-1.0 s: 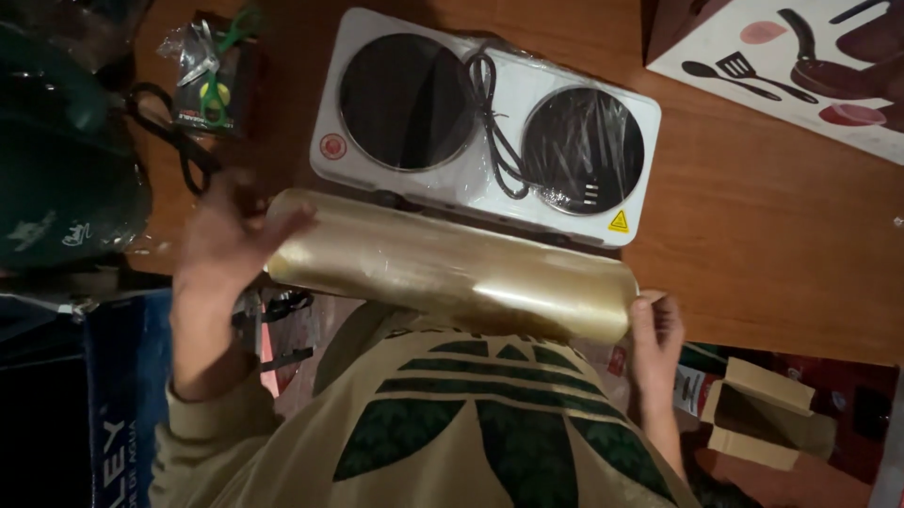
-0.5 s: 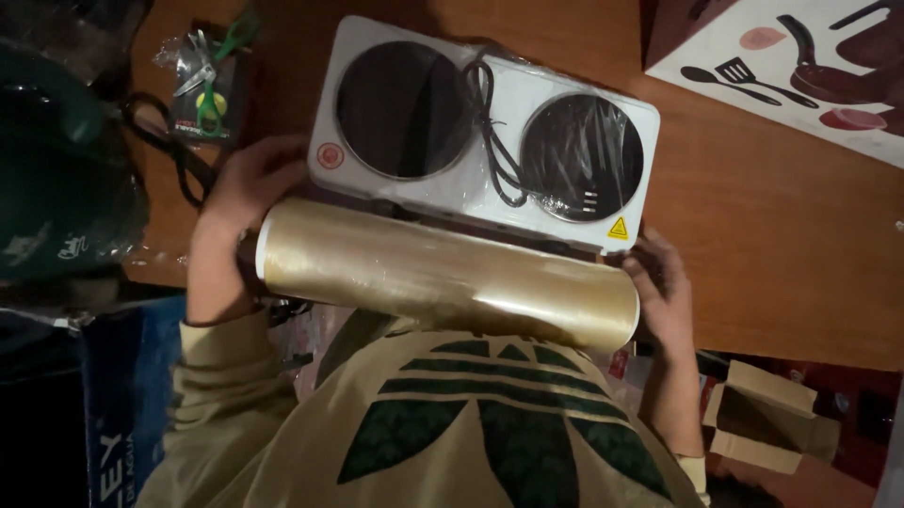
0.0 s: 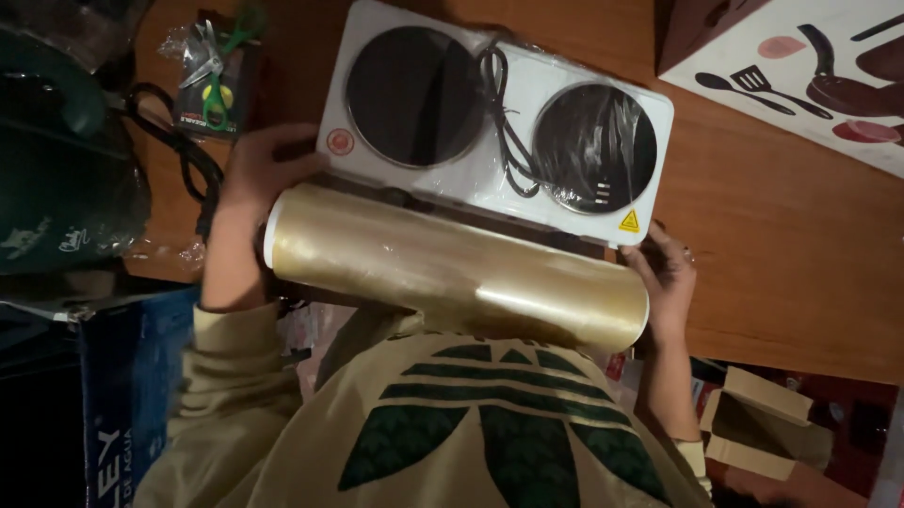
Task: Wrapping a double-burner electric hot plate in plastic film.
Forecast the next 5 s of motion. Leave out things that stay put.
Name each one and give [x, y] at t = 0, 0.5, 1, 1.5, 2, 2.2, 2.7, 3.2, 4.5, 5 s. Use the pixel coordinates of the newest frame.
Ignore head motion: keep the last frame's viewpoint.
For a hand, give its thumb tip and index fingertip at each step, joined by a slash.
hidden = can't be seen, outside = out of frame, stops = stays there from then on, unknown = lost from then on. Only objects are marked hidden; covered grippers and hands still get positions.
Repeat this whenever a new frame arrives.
white double-burner hot plate: [494, 124] [494, 124] [494, 124] [499, 109] [495, 113] [499, 111] [501, 101] [488, 96] [514, 74] [532, 45]
roll of clear plastic film: [456, 268] [457, 267] [455, 249] [455, 249] [455, 249] [455, 249] [455, 249] [455, 249] [466, 191] [477, 178]
left hand: [322, 163]/[312, 132] [257, 188]/[274, 182] [279, 140]/[282, 118] [307, 79]/[336, 91] [302, 75]/[310, 69] [286, 98]/[312, 64] [317, 118]/[321, 55] [328, 109]/[309, 36] [301, 45]/outside outside
right hand: [625, 249]/[640, 222] [659, 266]/[648, 258] [657, 245]/[664, 217] [698, 207]/[662, 198] [685, 191]/[658, 184] [697, 197]/[717, 161] [626, 214]/[711, 156] [617, 210]/[666, 165] [732, 159]/[764, 121] [755, 111]/[772, 88]

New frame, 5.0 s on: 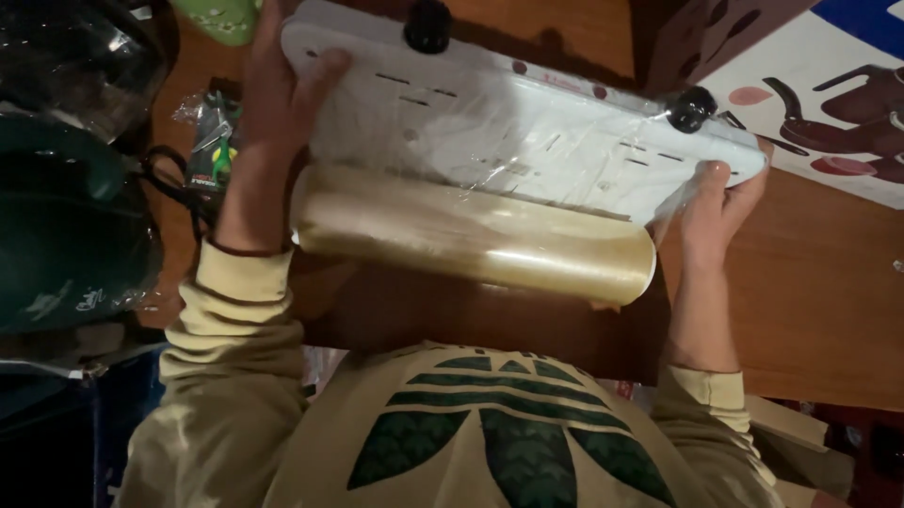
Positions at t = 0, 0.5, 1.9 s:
white double-burner hot plate: [514, 121] [505, 108] [500, 97]
roll of clear plastic film: [473, 234] [473, 234] [481, 183]
left hand: [341, 61]/[316, 5] [345, 13]/outside [300, 74]/[350, 75]
right hand: [719, 161]/[730, 140] [697, 113]/[703, 99] [677, 159]/[648, 144]

